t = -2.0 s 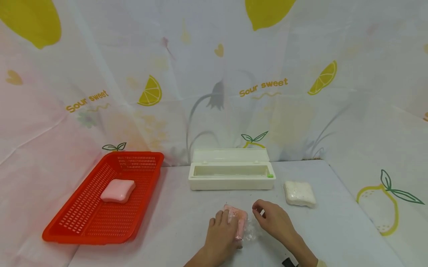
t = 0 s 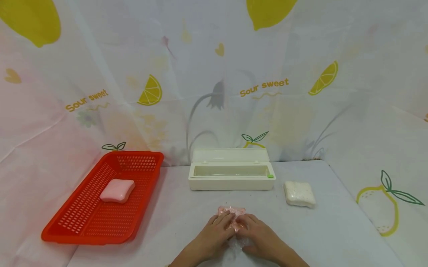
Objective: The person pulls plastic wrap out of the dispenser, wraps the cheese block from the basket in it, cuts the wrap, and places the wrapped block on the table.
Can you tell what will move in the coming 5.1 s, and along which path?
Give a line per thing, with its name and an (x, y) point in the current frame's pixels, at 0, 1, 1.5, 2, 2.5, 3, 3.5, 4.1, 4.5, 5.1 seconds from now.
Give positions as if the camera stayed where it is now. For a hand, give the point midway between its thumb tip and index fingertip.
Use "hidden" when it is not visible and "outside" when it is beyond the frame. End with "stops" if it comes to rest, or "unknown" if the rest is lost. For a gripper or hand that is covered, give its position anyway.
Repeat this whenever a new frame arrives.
pink block wrapped in plastic: (232, 219) (233, 222) (233, 224) (233, 225) (234, 224) (233, 224) (232, 225) (234, 227) (260, 203) (315, 179)
left hand: (228, 239) (227, 220) (230, 225) (223, 234) (223, 224) (221, 214) (225, 220) (221, 212) (218, 209) (216, 212)
right hand: (235, 244) (235, 222) (231, 226) (236, 233) (237, 224) (236, 213) (233, 220) (235, 224) (262, 204) (319, 182)

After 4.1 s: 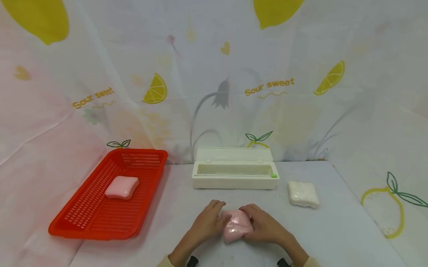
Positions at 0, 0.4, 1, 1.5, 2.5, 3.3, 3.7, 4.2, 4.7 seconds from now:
pink block wrapped in plastic: (237, 225) (263, 203) (319, 179) (332, 185) hidden (336, 196) stops
left hand: (224, 211) (222, 208) (219, 211) (217, 211) (215, 210) (205, 179) (208, 171) stops
right hand: (238, 223) (265, 204) (323, 183) (337, 187) unknown

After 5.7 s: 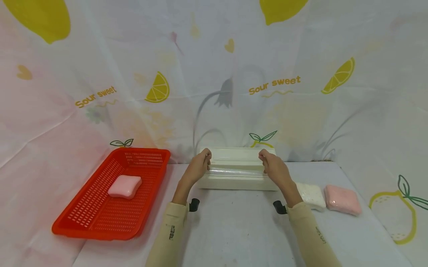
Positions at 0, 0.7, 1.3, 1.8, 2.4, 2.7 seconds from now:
sheet of clear plastic wrap: (235, 166) (235, 161) (238, 154) (240, 147) (241, 138) (243, 134)
left hand: (208, 158) (205, 153) (203, 137) (199, 125) (196, 106) (192, 101)
right hand: (256, 159) (258, 150) (264, 136) (272, 123) (285, 103) (291, 97)

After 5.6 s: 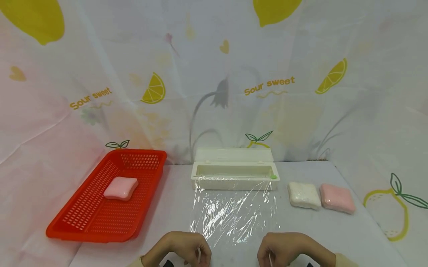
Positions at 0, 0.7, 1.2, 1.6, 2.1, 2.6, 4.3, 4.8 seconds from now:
left hand: outside outside (199, 265) (186, 220) (155, 182) (135, 176) (123, 187) (123, 184)

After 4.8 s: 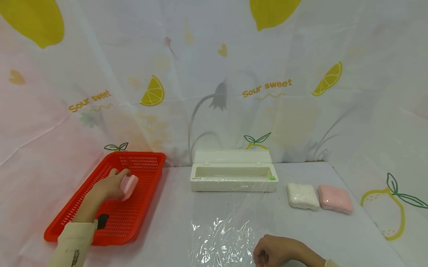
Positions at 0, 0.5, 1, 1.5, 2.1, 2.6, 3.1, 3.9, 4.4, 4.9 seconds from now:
pink square block: (127, 187) (139, 186) (165, 192) (199, 204) (222, 221) (231, 233) stops
sheet of clear plastic wrap: (231, 226) (230, 227) (231, 226) (231, 226) (237, 224) (236, 216) (234, 215) stops
left hand: (122, 186) (137, 183) (162, 197) (192, 216) (216, 235) (227, 247) (228, 245) outside outside outside

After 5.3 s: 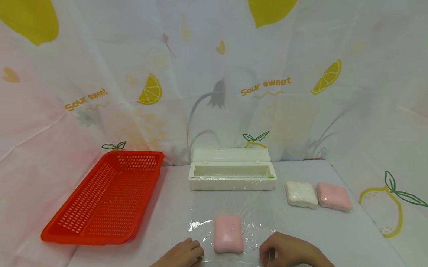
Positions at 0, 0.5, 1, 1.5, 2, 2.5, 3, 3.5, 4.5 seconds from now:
pink square block: (228, 234) (228, 234) (228, 234) (228, 234) (228, 234) (229, 232) (230, 222) (230, 204) (230, 196)
sheet of clear plastic wrap: (231, 215) (231, 215) (231, 214) (231, 214) (231, 214) (231, 211) (232, 206) (231, 196) (232, 192)
left hand: (197, 264) (198, 243) (200, 238) (199, 230) (208, 246) (215, 249) (216, 228) (218, 196) (215, 186)
right hand: outside (257, 239) (252, 235) (254, 228) (244, 236) (236, 247) (238, 228) (238, 200) (244, 185)

